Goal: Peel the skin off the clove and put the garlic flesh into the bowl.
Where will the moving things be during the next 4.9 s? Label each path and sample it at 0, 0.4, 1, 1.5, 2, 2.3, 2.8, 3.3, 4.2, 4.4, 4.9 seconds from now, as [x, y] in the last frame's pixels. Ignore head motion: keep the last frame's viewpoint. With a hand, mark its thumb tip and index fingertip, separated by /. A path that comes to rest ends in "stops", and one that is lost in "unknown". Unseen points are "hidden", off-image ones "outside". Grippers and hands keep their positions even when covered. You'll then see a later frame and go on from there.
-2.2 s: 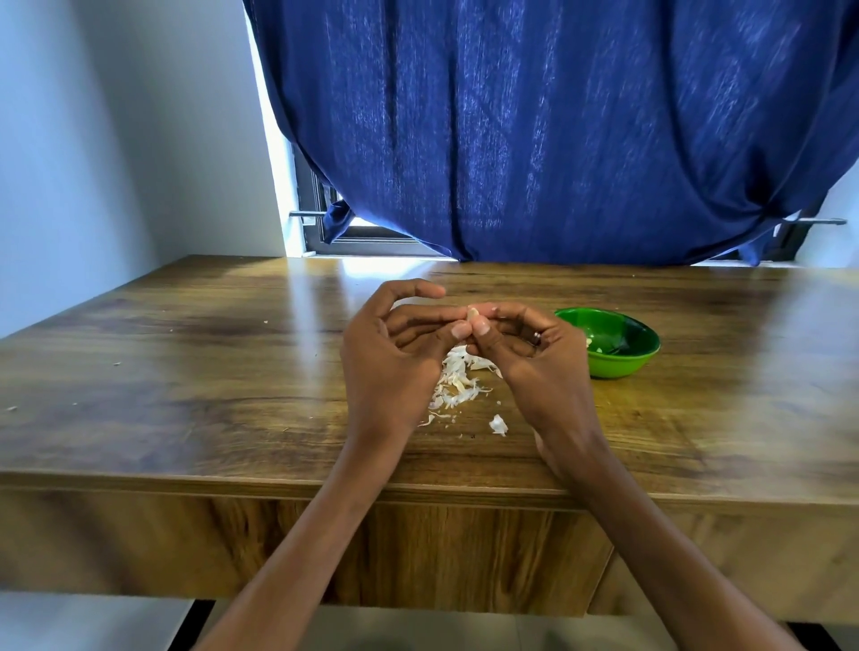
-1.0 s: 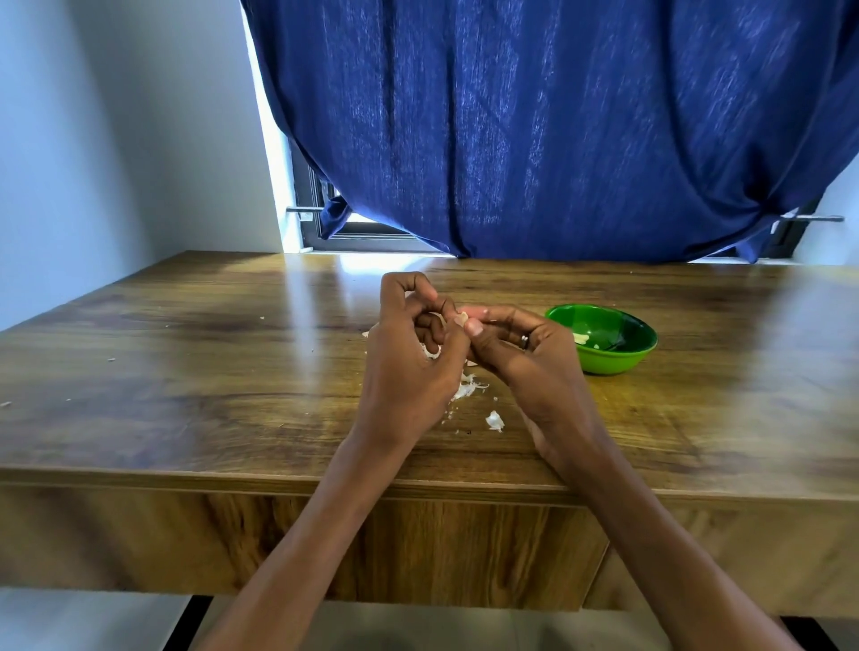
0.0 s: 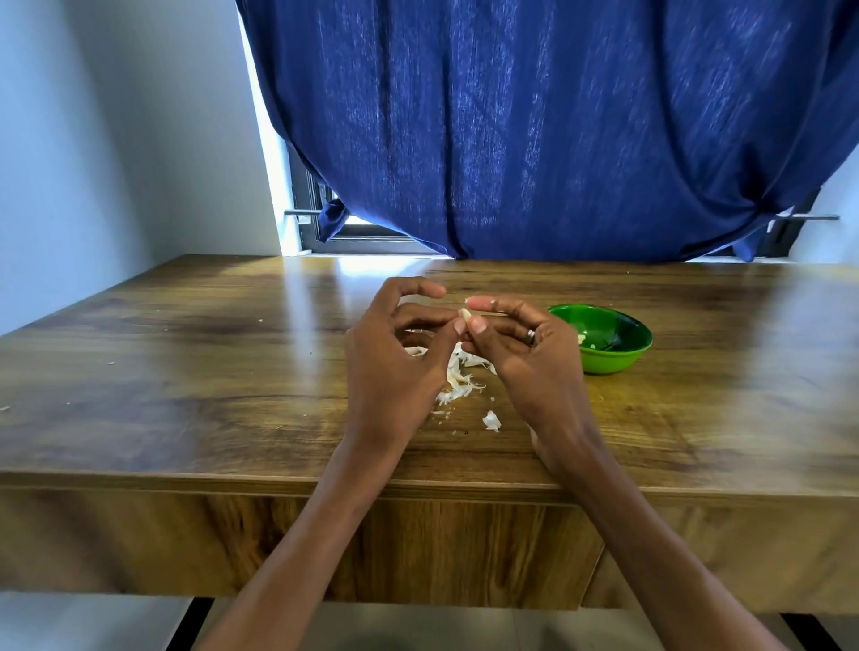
left hand: [465, 320]/[444, 293] [465, 317]/[436, 293] [464, 316]/[445, 296] [454, 319]/[445, 295] [449, 317]/[448, 293] [456, 316]/[464, 307] [456, 323]/[452, 312] [442, 321]/[439, 316] [441, 321]/[437, 317] [422, 323]/[432, 295] [463, 327]/[443, 284]
right hand: [471, 324]/[471, 304] [470, 321]/[463, 303] [469, 319]/[459, 316] [468, 325]/[459, 320] [470, 317]/[461, 315] [473, 313]/[465, 312] [470, 315]/[460, 309] [468, 322]/[461, 312] [477, 319]/[468, 308] [476, 320]/[466, 310] [473, 331]/[469, 315]

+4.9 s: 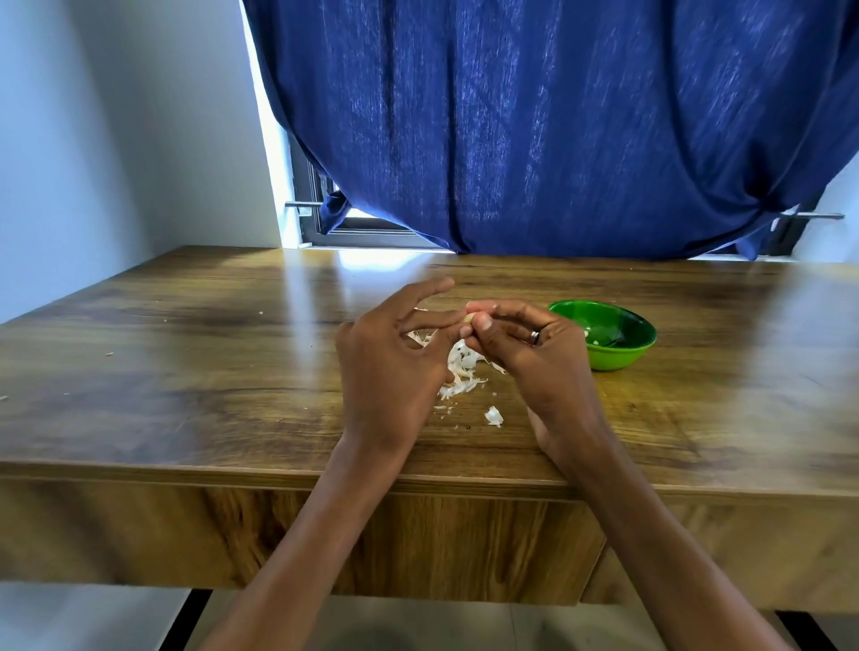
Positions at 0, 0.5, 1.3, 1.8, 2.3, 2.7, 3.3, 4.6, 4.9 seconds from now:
garlic clove: [470, 318] [470, 319] [468, 316] [482, 311] [530, 286] [586, 311] hidden hidden hidden
left hand: [467, 321]/[447, 277] [476, 320]/[441, 269] [458, 323]/[439, 267] [435, 294]/[450, 296] [404, 362]/[448, 304] [415, 346]/[461, 331] [391, 302]/[405, 278] [361, 333]/[386, 312] [421, 309]/[433, 288]
right hand: [477, 325]/[472, 309] [478, 323]/[474, 308] [477, 314]/[473, 308] [493, 307]/[486, 300] [542, 286]/[539, 271] [595, 308]/[587, 305] [589, 257]/[564, 242] [441, 316]/[434, 313] [452, 313]/[444, 310]

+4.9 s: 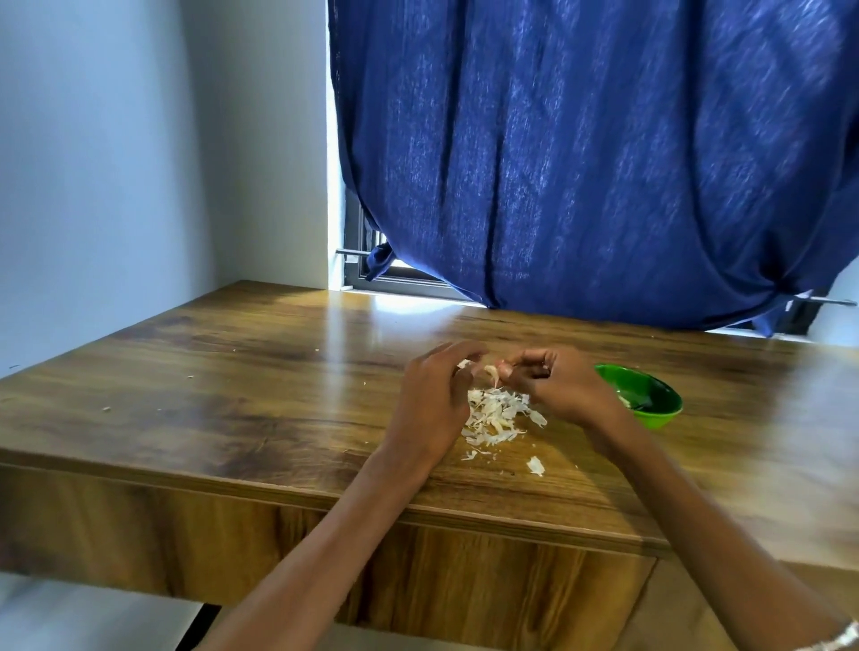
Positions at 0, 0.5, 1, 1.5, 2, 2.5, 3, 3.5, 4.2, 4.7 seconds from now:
slender garlic clove: [493, 373] [495, 363] [496, 362] [499, 367] [504, 374] [494, 390] [493, 388] [495, 382] [499, 374] [505, 369]
left hand: [474, 363]/[485, 345] [489, 361]/[497, 338] [479, 359]/[490, 353] [489, 366]/[492, 359] [493, 364]/[498, 346] [510, 377]/[506, 351] [505, 378]/[515, 356] [493, 385]/[500, 375] [493, 366]/[489, 343] [492, 364]/[484, 342]
right hand: [499, 369]/[492, 365] [520, 379]/[509, 367] [507, 382]/[500, 359] [505, 373]/[501, 360] [499, 378]/[504, 374] [494, 394]/[498, 383] [491, 395]/[499, 391] [493, 398]/[516, 399] [499, 382]/[502, 375] [508, 376]/[511, 365]

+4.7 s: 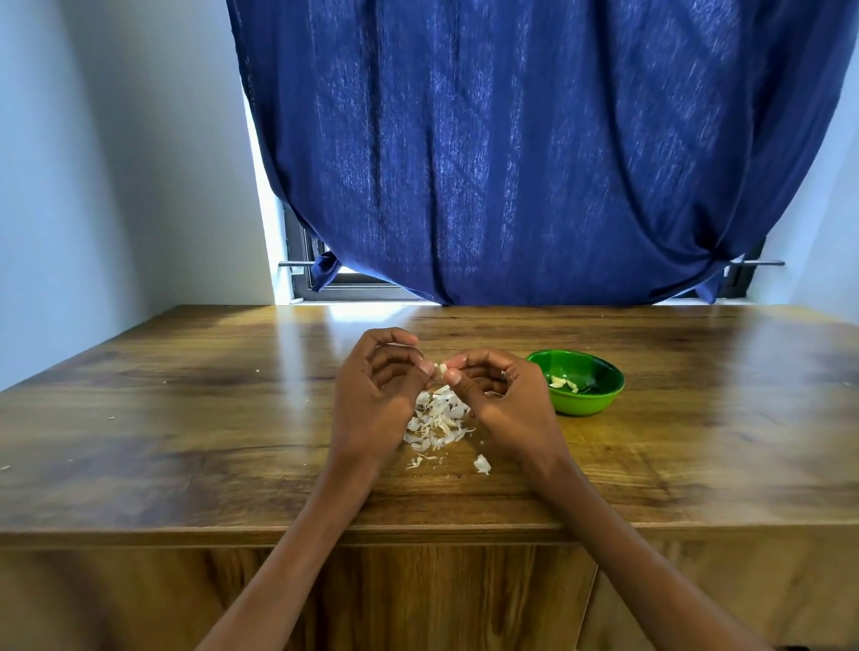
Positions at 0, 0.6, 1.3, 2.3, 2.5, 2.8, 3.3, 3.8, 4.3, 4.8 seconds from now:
slender garlic clove: [442, 369] [448, 365] [462, 354] [480, 348] [501, 337] [488, 339] [463, 357] [448, 369] [438, 372] [437, 379]
left hand: [429, 366]/[416, 344] [434, 369]/[412, 358] [441, 373]/[423, 361] [447, 384]/[439, 366] [435, 390]/[434, 374] [403, 400]/[431, 375] [437, 364]/[428, 337] [446, 375]/[420, 343] [447, 378]/[404, 351] [445, 383]/[400, 356]
right hand: [446, 375]/[446, 364] [452, 370]/[450, 362] [465, 359]/[460, 353] [475, 357]/[459, 358] [491, 351]/[479, 349] [484, 350]/[471, 352] [457, 361]/[450, 358] [448, 371]/[444, 360] [439, 380]/[441, 364] [439, 389]/[438, 372]

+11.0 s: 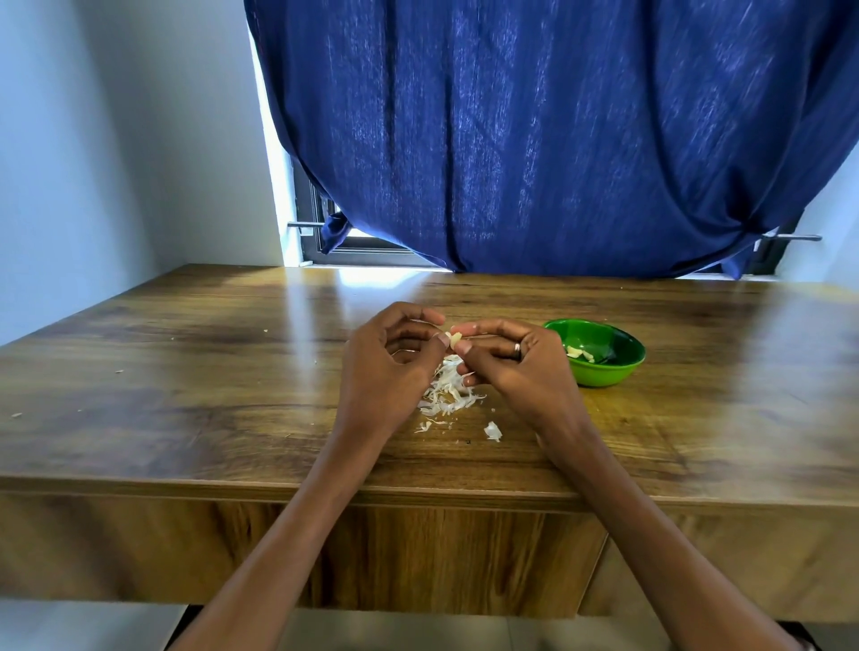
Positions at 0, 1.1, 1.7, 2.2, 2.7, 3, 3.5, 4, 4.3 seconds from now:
slender garlic clove: [454, 340] [455, 341] [457, 342] [467, 336] [469, 333] [470, 331] stops
left hand: [445, 338]/[444, 321] [446, 339]/[448, 337] [445, 341]/[447, 334] [449, 344]/[442, 322] [447, 343]/[440, 322] [446, 345]/[439, 324] [446, 345]/[438, 327] [446, 348]/[455, 337] [441, 343]/[465, 330]
right hand: [459, 347]/[457, 333] [465, 345]/[461, 332] [461, 346]/[459, 333] [470, 339]/[467, 328] [475, 332]/[474, 323] [479, 330]/[476, 320] stops

